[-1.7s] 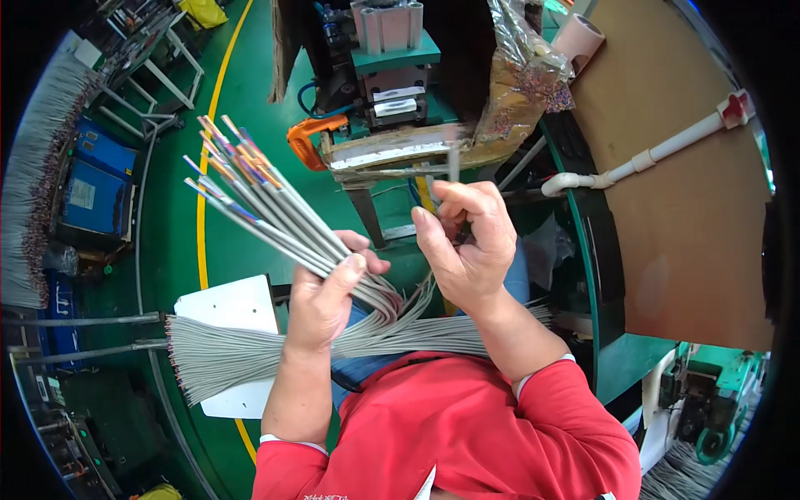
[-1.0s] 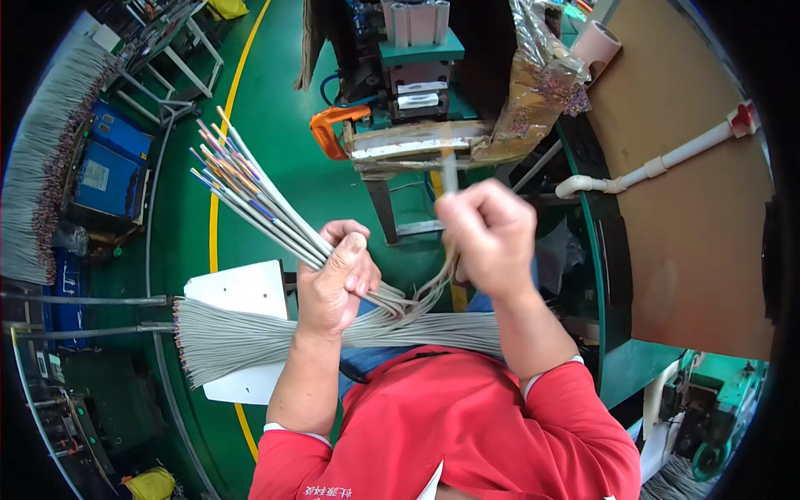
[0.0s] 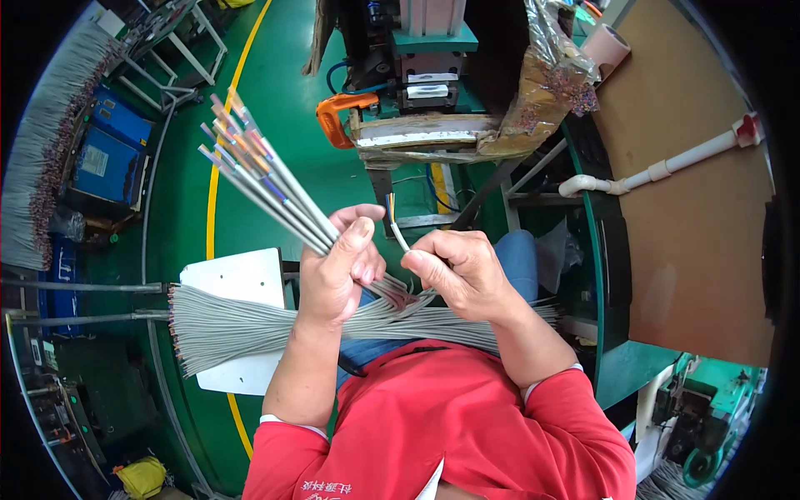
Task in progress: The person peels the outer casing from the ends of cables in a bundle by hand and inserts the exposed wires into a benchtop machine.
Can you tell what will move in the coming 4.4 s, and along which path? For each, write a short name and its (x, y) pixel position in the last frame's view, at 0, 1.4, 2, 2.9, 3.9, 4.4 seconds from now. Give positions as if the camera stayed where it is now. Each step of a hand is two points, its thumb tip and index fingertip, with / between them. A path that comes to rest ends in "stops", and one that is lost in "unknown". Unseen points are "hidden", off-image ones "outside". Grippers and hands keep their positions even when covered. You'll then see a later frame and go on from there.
bundle of grey cables: (306, 222) (295, 238) (281, 227) (297, 230) (305, 233) (303, 233)
single grey cable: (405, 246) (408, 249) (404, 261) (402, 261) (396, 260) (390, 261)
left hand: (361, 220)/(378, 212) (349, 241)/(369, 232) (338, 215)/(350, 213) (354, 226)/(358, 226) (374, 247)/(365, 248) (369, 244)/(361, 242)
right hand: (411, 256)/(416, 264) (416, 258)/(415, 264) (409, 272)/(420, 271) (406, 271)/(418, 271) (403, 273)/(415, 277) (394, 273)/(410, 278)

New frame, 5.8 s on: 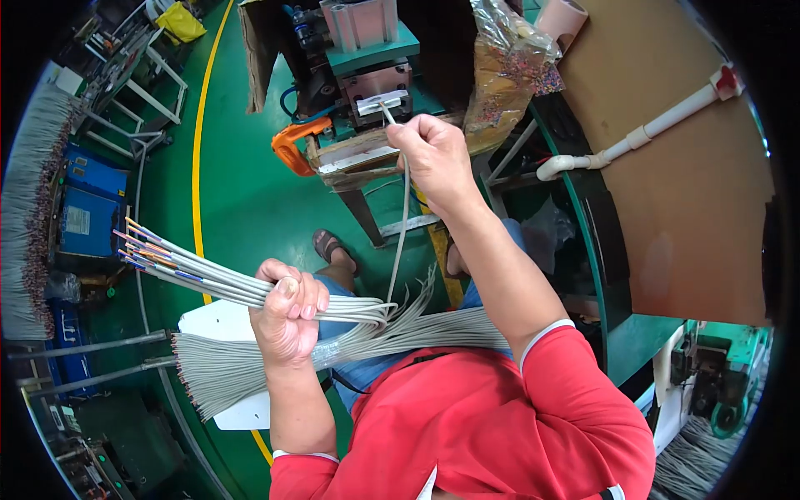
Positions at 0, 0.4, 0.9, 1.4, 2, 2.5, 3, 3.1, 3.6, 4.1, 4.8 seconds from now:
bundle of grey cables: (244, 287) (267, 266) (281, 282) (297, 274) (281, 261) (288, 269) (307, 298) (285, 281) (276, 254) (279, 262) (292, 275)
single grey cable: (396, 127) (387, 243) (372, 294) (474, 187) hidden hidden hidden hidden hidden hidden hidden
single grey cable: hidden hidden hidden hidden (384, 247) (373, 269) (377, 266) (378, 273) (384, 279) (377, 278) (376, 287)
left hand: (290, 277)/(285, 290) (321, 256)/(332, 249) (345, 278)/(346, 267) (361, 278)/(360, 253) (335, 268)/(338, 252) (344, 264)/(347, 245) (379, 298)/(373, 265) (366, 284)/(353, 252) (329, 243)/(332, 238) (327, 253)/(337, 257) (356, 278)/(349, 278)
right hand: (390, 132)/(400, 151) (387, 255)/(406, 261) (374, 304)/(390, 304) (472, 194)/(481, 185) (395, 260)/(400, 255) (383, 286)/(396, 282) (385, 278)/(401, 276) (386, 286)/(403, 284) (388, 289)/(406, 288) (384, 285)/(402, 286) (385, 300)/(397, 301)

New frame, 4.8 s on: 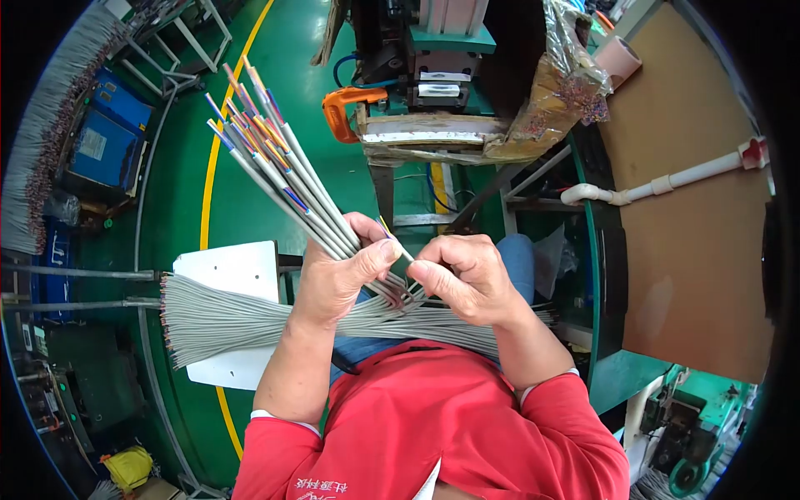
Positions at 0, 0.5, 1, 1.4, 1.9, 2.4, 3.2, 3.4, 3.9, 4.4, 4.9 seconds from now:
bundle of grey cables: (325, 225) (324, 219) (288, 210) (287, 217) (290, 214) (306, 218) (308, 220) (310, 221) (321, 225) (319, 232) (318, 240)
single grey cable: (406, 255) (399, 254) (459, 155) (454, 111) (443, 152) hidden hidden hidden hidden hidden hidden
left hand: (390, 241)/(381, 242) (384, 240)/(377, 236) (333, 214)/(334, 216) (333, 223)/(334, 224) (338, 222)/(341, 219) (366, 232)/(371, 232) (371, 238)/(375, 239) (369, 236)/(373, 238) (386, 244)/(388, 243) unknown
right hand: (414, 269)/(422, 274) (404, 268)/(415, 274) (457, 167)/(462, 187) (452, 110)/(452, 129) (441, 167)/(446, 182) (601, 472)/(628, 470) (583, 351)/(566, 224) (572, 318)/(525, 177) (656, 357)/(609, 168) unknown

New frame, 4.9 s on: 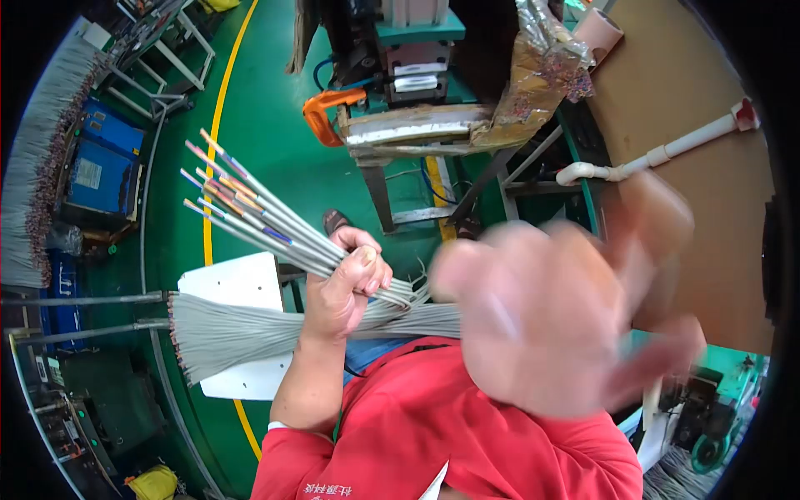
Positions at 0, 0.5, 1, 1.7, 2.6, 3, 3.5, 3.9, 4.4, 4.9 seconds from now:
bundle of grey cables: (306, 247) (328, 226) (363, 218) (302, 256) (292, 233) (291, 236) (276, 223) (281, 262) (295, 228) (301, 233)
single grey cable: hidden hidden (417, 171) (401, 226) (399, 244) (400, 254) (401, 260) (402, 254) (394, 257) (400, 267)
left hand: (365, 247)/(370, 248) (381, 240)/(384, 227) (418, 247)/(419, 237) (365, 265)/(382, 226) (348, 239)/(356, 224) (344, 238)/(360, 219) (324, 212)/(340, 212) (379, 283)/(387, 244) (353, 235)/(366, 230) (380, 251)/(371, 252)
right hand: (712, 336)/(651, 138) (575, 170)/(477, 122) (418, 185)/(420, 179) (406, 242)/(415, 251) (406, 260)/(402, 270) (405, 268)/(415, 267) (407, 273)/(424, 273) (407, 267)/(424, 270) (400, 270)/(413, 276) (407, 283)/(418, 287)

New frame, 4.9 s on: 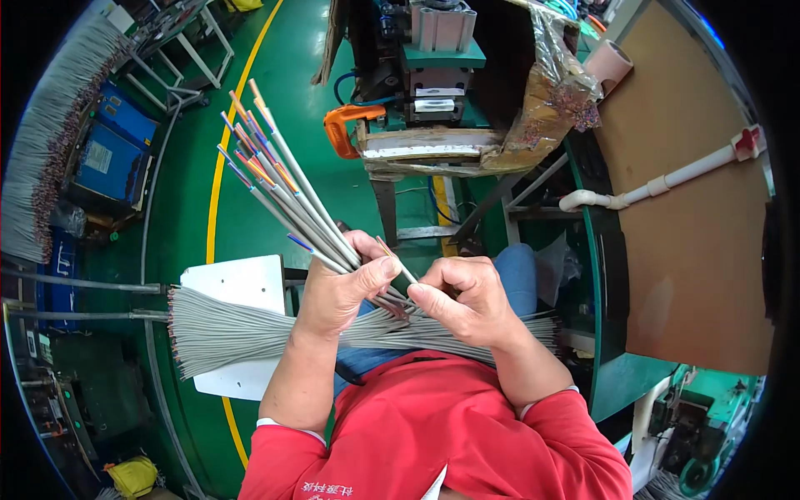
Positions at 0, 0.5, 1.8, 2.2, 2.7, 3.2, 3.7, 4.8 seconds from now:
bundle of grey cables: (319, 237) (322, 231) (289, 233) (295, 237) (312, 243) (308, 243) (307, 239) (332, 225)
single grey cable: (410, 278) (401, 271) (448, 122) (509, 206) hidden hidden hidden hidden
left hand: (392, 261)/(383, 262) (387, 254)/(379, 252) (346, 249)/(338, 249) (350, 248)/(342, 250) (352, 249)/(350, 248) (356, 251)/(355, 251) (355, 253)/(353, 252) (388, 243)/(386, 239)
right hand: (415, 293)/(425, 298) (402, 287)/(415, 292) (443, 127)/(448, 144) (484, 216)/(496, 188) (552, 480)/(424, 434) (504, 486)/(388, 425) (445, 475)/(349, 403) (410, 217)/(411, 207)

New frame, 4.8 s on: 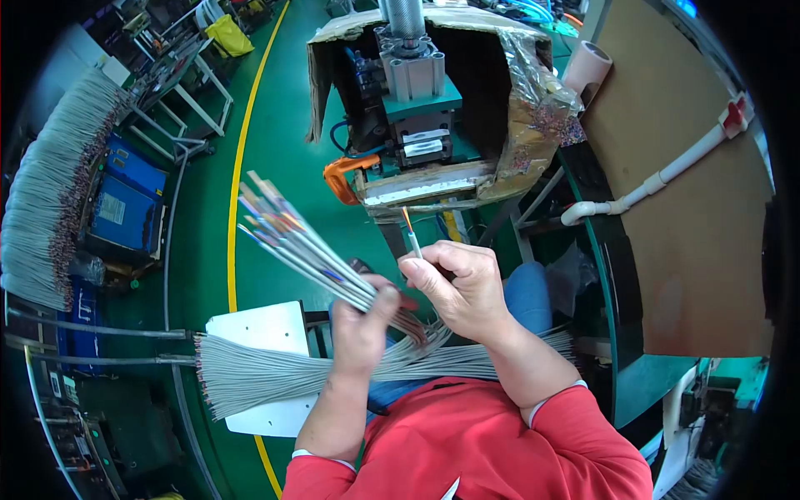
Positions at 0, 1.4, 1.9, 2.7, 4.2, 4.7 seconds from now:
bundle of grey cables: (340, 278) (309, 322) (304, 298) (317, 296) (289, 296) (309, 290)
single grey cable: (416, 250) (407, 283) (392, 304) (401, 320) (435, 162) (433, 206)
left hand: (392, 289)/(391, 285) (369, 326)/(389, 307) (348, 298)/(356, 284) (378, 306)/(376, 302) (337, 298)/(331, 301) (352, 292)/(351, 281)
right hand: (407, 268)/(407, 257) (417, 289)/(407, 308) (399, 316)/(403, 317) (406, 331)/(416, 329) (431, 164)/(436, 180) (426, 224)/(437, 227)

